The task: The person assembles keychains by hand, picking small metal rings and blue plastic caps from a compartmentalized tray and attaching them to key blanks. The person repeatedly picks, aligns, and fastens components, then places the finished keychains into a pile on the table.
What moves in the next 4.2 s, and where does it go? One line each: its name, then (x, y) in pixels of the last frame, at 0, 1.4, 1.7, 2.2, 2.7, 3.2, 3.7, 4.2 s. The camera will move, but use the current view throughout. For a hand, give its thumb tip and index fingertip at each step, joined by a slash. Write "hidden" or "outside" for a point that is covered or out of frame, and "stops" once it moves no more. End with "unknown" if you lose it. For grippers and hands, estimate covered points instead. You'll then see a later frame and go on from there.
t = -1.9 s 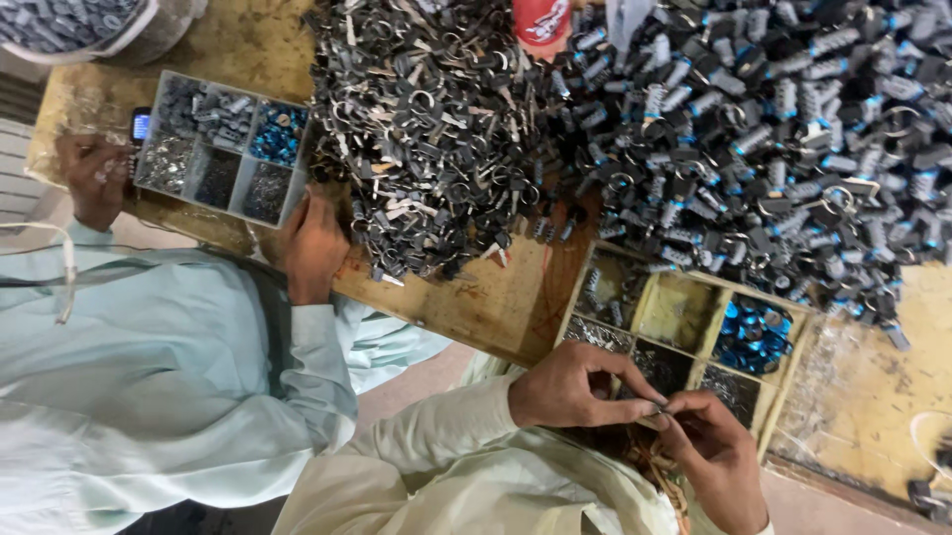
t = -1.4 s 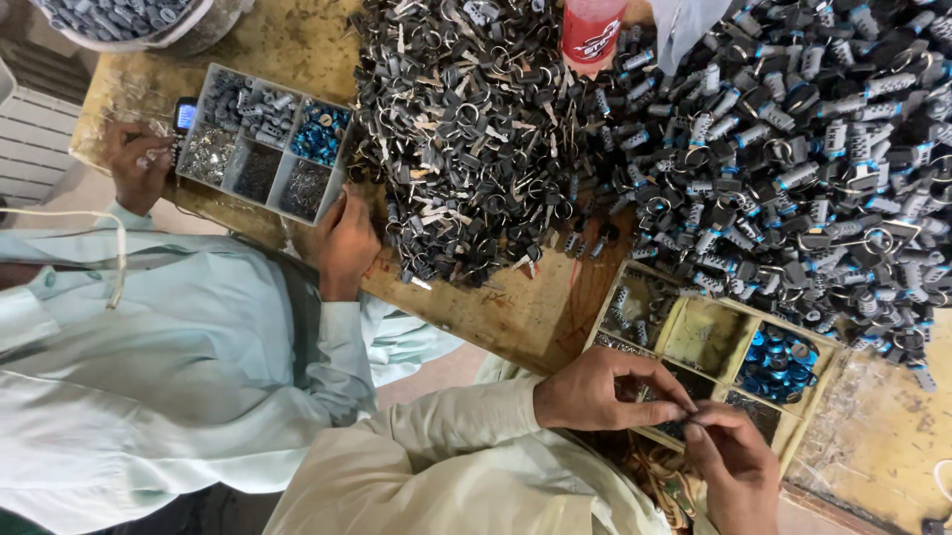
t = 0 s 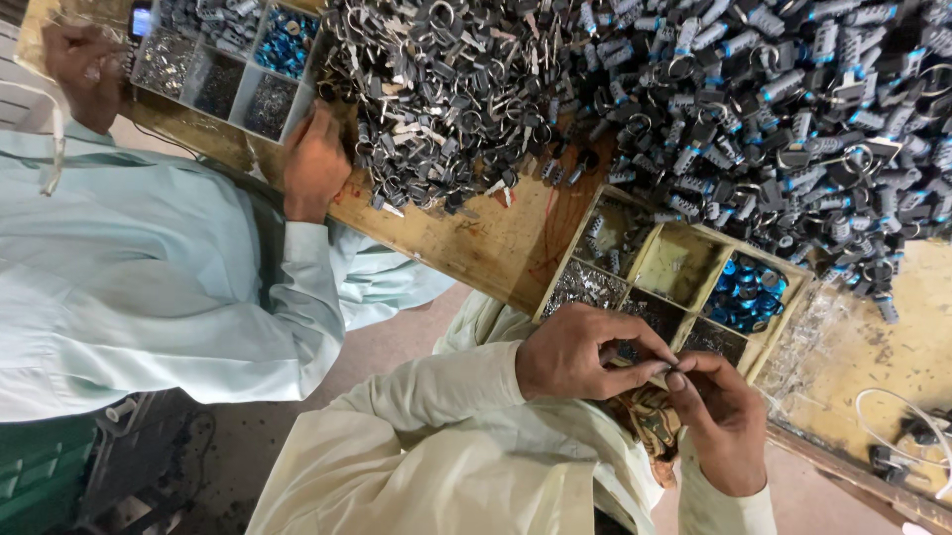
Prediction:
small metal shutter piece: (672, 369) (658, 386) (656, 384) (658, 391) (674, 379) (697, 403) (702, 387) (693, 392)
left hand: (652, 377)/(663, 359) (636, 387)/(652, 376) (644, 392)/(654, 372) (645, 398)/(656, 388) (662, 385)/(669, 369) (685, 416)/(697, 394) (688, 385)/(700, 391) (687, 394)/(693, 387)
right hand: (675, 381)/(676, 366) (657, 407)/(665, 394) (654, 400)/(662, 389) (686, 403)/(693, 389) (701, 384)/(713, 382) (699, 407)/(713, 389) (701, 410)/(723, 414) (689, 409)/(710, 411)

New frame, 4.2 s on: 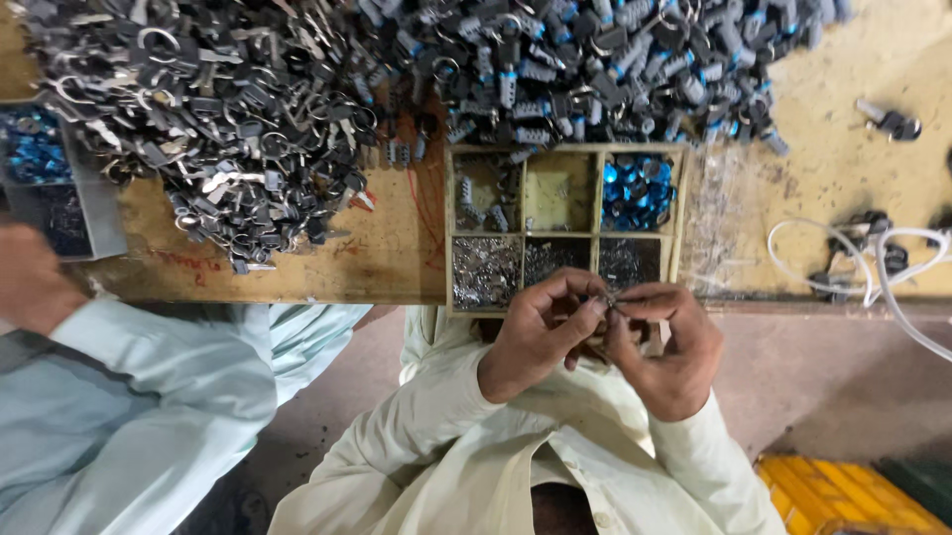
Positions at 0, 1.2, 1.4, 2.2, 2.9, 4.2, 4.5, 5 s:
small metal shutter piece: (608, 302) (620, 295) (620, 299) (617, 302) (616, 309) (466, 295) (524, 313) (554, 319)
left hand: (599, 310)/(608, 296) (612, 301)/(620, 293) (613, 305)/(621, 300) (612, 312)/(618, 304) (599, 312)/(621, 315) (464, 299)/(459, 294) (506, 324)/(504, 314) (555, 334)/(532, 318)
right hand: (614, 317)/(631, 310) (662, 297)/(667, 291) (661, 291)/(668, 288) (660, 301)/(667, 297) (626, 317)/(642, 313) (480, 220)/(478, 204) (545, 315)/(558, 289) (580, 322)/(569, 307)

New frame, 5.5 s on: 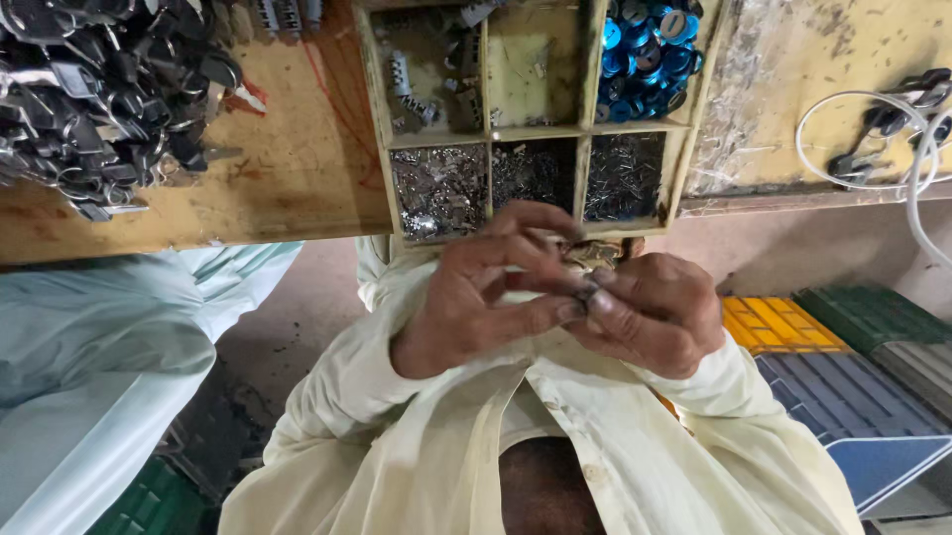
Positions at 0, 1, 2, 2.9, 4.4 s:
gray lock cylinder: (586, 293) (589, 226) (644, 247) (597, 293) (764, 68)
black-headed keys on a ring: hidden hidden hidden (629, 289) (765, 94)
blue cap: hidden hidden (634, 256) hidden (761, 87)
left hand: (567, 315)/(571, 282) (558, 257)/(575, 208) (580, 278)/(586, 244) (540, 320)/(543, 298) (508, 243)/(509, 222)
right hand: (565, 293)/(584, 282) (607, 236)/(621, 229) outside (590, 323)/(580, 308) (575, 220)/(583, 199)

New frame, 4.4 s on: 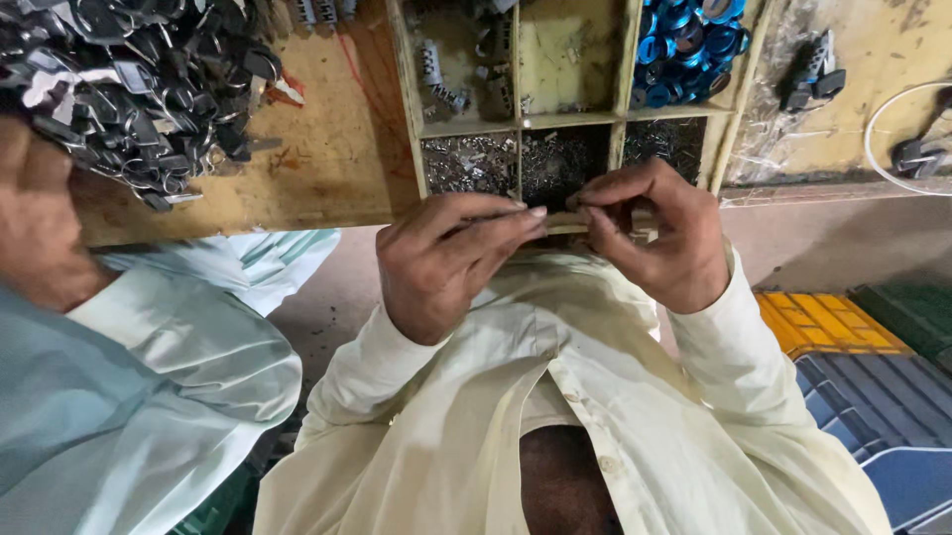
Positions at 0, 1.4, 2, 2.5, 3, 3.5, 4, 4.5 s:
small metal shutter piece: (541, 217) (584, 241) (575, 239) (569, 240) (608, 239) (593, 225) (476, 275) (383, 209)
left hand: (521, 241)/(522, 220) (564, 245)/(572, 227) (560, 252)/(567, 231) (555, 254)/(559, 232) (591, 248)/(606, 236) (573, 235)/(595, 223) (474, 285)/(479, 266) (368, 216)/(387, 205)
right hand: (591, 217)/(599, 196) (603, 245)/(603, 237) (648, 180)/(656, 174) (632, 179)/(638, 171) (643, 246)/(658, 241) (598, 229)/(623, 231) (500, 283)/(491, 275) (361, 68)/(354, 45)

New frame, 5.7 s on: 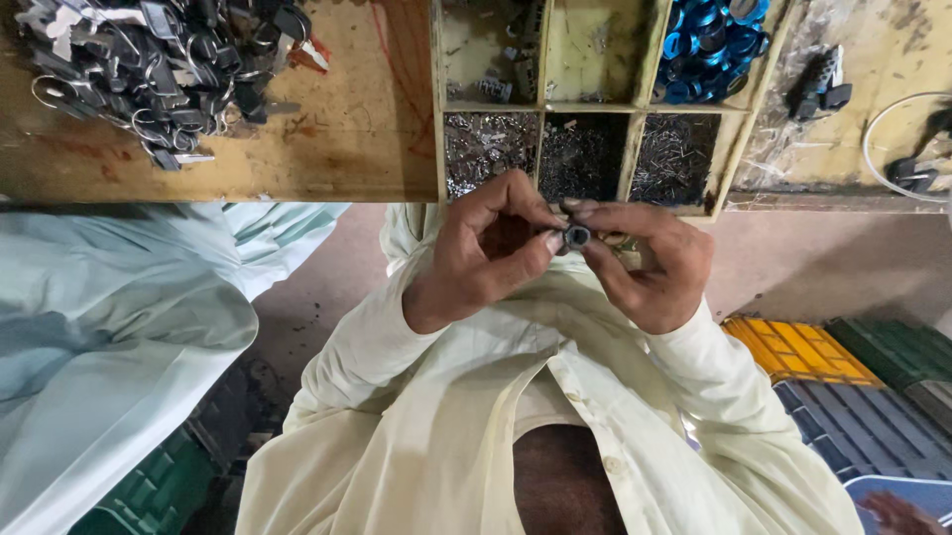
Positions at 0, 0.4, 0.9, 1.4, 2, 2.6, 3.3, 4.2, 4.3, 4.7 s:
gray lock cylinder: (577, 236) (564, 227) (567, 257) (574, 237) (602, 218) (597, 204) (569, 195) (558, 215) (556, 212) (565, 214)
left hand: (550, 246)/(539, 234) (561, 244)/(536, 223) (559, 263)/(589, 226) (577, 252)/(591, 220) (594, 243)/(610, 205) (597, 235)/(614, 199) (594, 231)/(607, 200) (586, 236)/(587, 196) (582, 238)/(588, 198) (584, 234)/(599, 199)
right hand: (583, 239)/(593, 213) (595, 232)/(585, 222) (591, 264)/(605, 264) (705, 87)/(714, 67) (690, 73)/(701, 49) (698, 83)/(713, 58) unknown

